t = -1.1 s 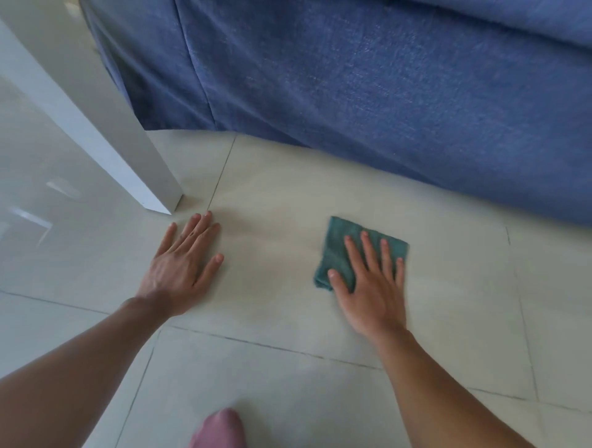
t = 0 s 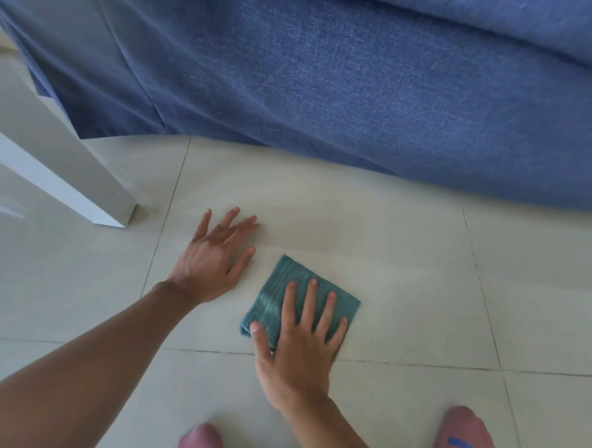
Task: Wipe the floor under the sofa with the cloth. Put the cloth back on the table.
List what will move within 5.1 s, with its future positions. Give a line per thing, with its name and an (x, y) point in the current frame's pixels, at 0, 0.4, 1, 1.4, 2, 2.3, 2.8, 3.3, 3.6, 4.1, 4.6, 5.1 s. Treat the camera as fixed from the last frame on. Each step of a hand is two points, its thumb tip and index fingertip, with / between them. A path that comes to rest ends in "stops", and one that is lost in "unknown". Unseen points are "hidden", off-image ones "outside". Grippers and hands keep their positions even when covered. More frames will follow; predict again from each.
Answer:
folded teal cloth: (299, 309) (299, 320) (328, 191) (304, 250) (385, 329) (295, 271) (297, 281) (291, 270) (280, 277) (242, 181) hidden hidden
left hand: (249, 249)/(254, 225) (298, 274)/(302, 259) (296, 192)/(297, 186) (259, 249)/(267, 227) (258, 259)/(256, 231) (254, 244)/(254, 219) (279, 247)/(281, 239) (278, 236)/(283, 232) (263, 278)/(275, 242) (213, 181)/(228, 117) unknown
right hand: (258, 319)/(291, 286) (342, 304)/(345, 300) (366, 218)/(368, 217) (300, 247)/(311, 223) (362, 317)/(395, 307) (294, 256)/(297, 231) (327, 257)/(324, 250) (316, 260)/(314, 240) (305, 285)/(299, 252) (277, 175)/(266, 141) unknown

